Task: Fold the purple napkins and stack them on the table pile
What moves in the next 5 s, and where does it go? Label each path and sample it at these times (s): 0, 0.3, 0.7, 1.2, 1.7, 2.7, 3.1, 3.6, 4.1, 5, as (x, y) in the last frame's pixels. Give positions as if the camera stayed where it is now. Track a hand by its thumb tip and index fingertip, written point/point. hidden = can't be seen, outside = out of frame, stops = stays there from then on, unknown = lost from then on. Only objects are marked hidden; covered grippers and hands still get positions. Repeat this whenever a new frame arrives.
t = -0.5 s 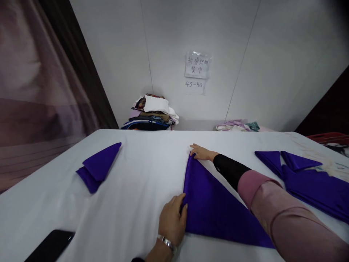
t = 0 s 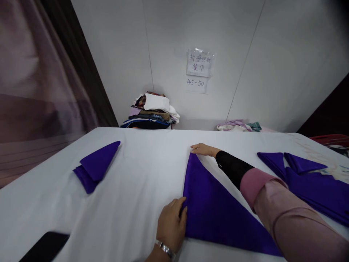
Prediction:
purple cloth napkin: (214, 209) (213, 209) (212, 208) (212, 208) (218, 206) (231, 219) (232, 217) (234, 219) (236, 225) (235, 227)
left hand: (184, 208)/(187, 199) (184, 208)/(187, 201) (183, 209)/(187, 204) (182, 209)/(184, 197) (181, 206)/(181, 191) (184, 209)/(190, 204) (185, 214)/(188, 210) (184, 222)/(190, 220) (180, 234)/(187, 233) (180, 234)/(186, 235)
right hand: (191, 152)/(192, 155) (187, 153)/(187, 150) (189, 153)/(190, 150) (188, 151)/(188, 150) (203, 148)/(206, 148) (289, 239)/(281, 234) (300, 247)/(285, 244) (308, 255)/(289, 248) outside/(290, 255) outside/(289, 261)

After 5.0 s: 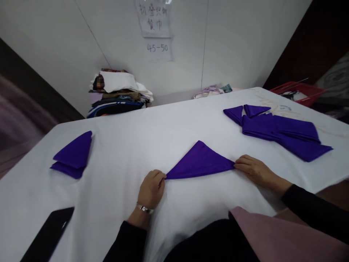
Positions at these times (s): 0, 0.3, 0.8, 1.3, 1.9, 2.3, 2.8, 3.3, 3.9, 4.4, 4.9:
left hand: (162, 179)/(167, 178) (162, 178)/(167, 177) (162, 179)/(165, 178) (162, 179)/(163, 178) (162, 179)/(163, 177) (160, 179)/(162, 179) (159, 180)/(162, 179) (158, 183)/(162, 183) (157, 183)/(161, 181) (211, 181)/(216, 169) (212, 176)/(212, 164)
right hand: (239, 167)/(232, 169) (240, 167)/(232, 168) (241, 168)/(233, 167) (244, 167)/(236, 166) (234, 170)/(225, 162) (231, 183)/(222, 166) (231, 177)/(222, 166) (237, 173)/(225, 168) (237, 172)/(226, 168) (234, 171)/(224, 167) (238, 170)/(227, 170)

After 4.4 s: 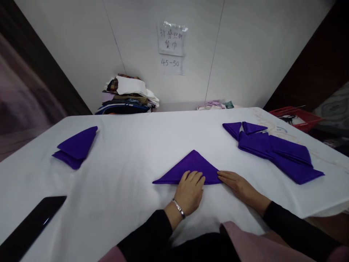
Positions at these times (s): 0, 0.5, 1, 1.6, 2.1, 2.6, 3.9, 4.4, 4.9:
purple cloth napkin: (191, 169) (194, 168) (199, 168) (197, 170) (193, 177) (188, 181) stops
left hand: (202, 189)/(208, 178) (204, 185)/(205, 173) (200, 182)/(204, 180) (202, 189)/(206, 178) (202, 189)/(196, 173) (193, 190)/(191, 180) (178, 170)/(178, 174) (178, 170)/(178, 174) (179, 173)/(179, 175)
right hand: (226, 183)/(216, 177) (230, 182)/(219, 180) (233, 189)/(221, 176) (227, 184)/(220, 180) (192, 167)/(185, 158) (180, 174)/(170, 163) (180, 171)/(176, 165) (182, 171)/(184, 171) (178, 170)/(180, 170)

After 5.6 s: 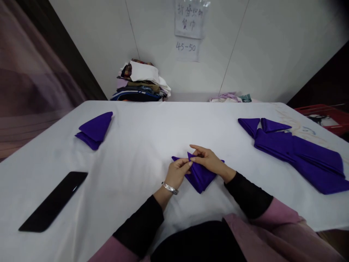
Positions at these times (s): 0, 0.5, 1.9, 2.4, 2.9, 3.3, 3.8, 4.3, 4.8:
purple cloth napkin: (200, 175) (206, 170) (196, 176) (196, 174) (196, 174) (198, 175) (198, 175) stops
left hand: (194, 163)/(193, 164) (194, 189)/(196, 165) (181, 163)/(180, 165) (179, 160)/(178, 163) (181, 161)/(182, 159) (183, 163)/(183, 165) (183, 161)/(183, 163) (181, 161)/(182, 158) (181, 160)/(183, 158)
right hand: (192, 160)/(189, 148) (232, 161)/(229, 145) (208, 160)/(205, 159) (207, 155)/(206, 157) (207, 157)/(207, 159) (214, 163)/(210, 162) (211, 156)/(209, 156) (216, 156)/(214, 155) (219, 157)/(219, 157)

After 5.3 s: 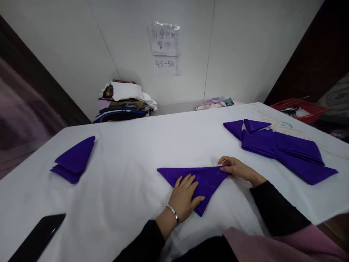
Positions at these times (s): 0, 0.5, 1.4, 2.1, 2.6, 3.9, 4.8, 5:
purple cloth napkin: (198, 183) (203, 184) (203, 196) (201, 196) (200, 194) (194, 193) (190, 180) (190, 180)
left hand: (203, 197)/(200, 183) (234, 217)/(222, 181) (208, 189)/(210, 188) (203, 188)/(204, 187) (202, 183)/(203, 184) (182, 219)/(181, 226) (168, 188)/(169, 183) (166, 188)/(168, 186)
right hand: (220, 169)/(219, 165) (229, 186)/(224, 184) (208, 184)/(198, 169) (197, 175)/(193, 167) (191, 169)/(195, 169) (190, 168)/(193, 169) (200, 162)/(197, 155) (199, 162)/(197, 158)

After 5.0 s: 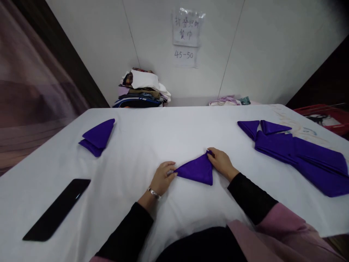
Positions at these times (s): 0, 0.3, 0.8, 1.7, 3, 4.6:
purple cloth napkin: (198, 170) (200, 171) (200, 170) (195, 157) (185, 171) (191, 156)
left hand: (175, 173)/(177, 172) (176, 173)/(178, 176) (175, 171)/(176, 174) (188, 160)/(190, 158) (186, 157)/(184, 153) unknown
right hand: (209, 155)/(206, 151) (209, 154)/(207, 153) (209, 154)/(207, 154) (212, 159)/(202, 156) (201, 164)/(195, 162) (204, 156)/(204, 150)

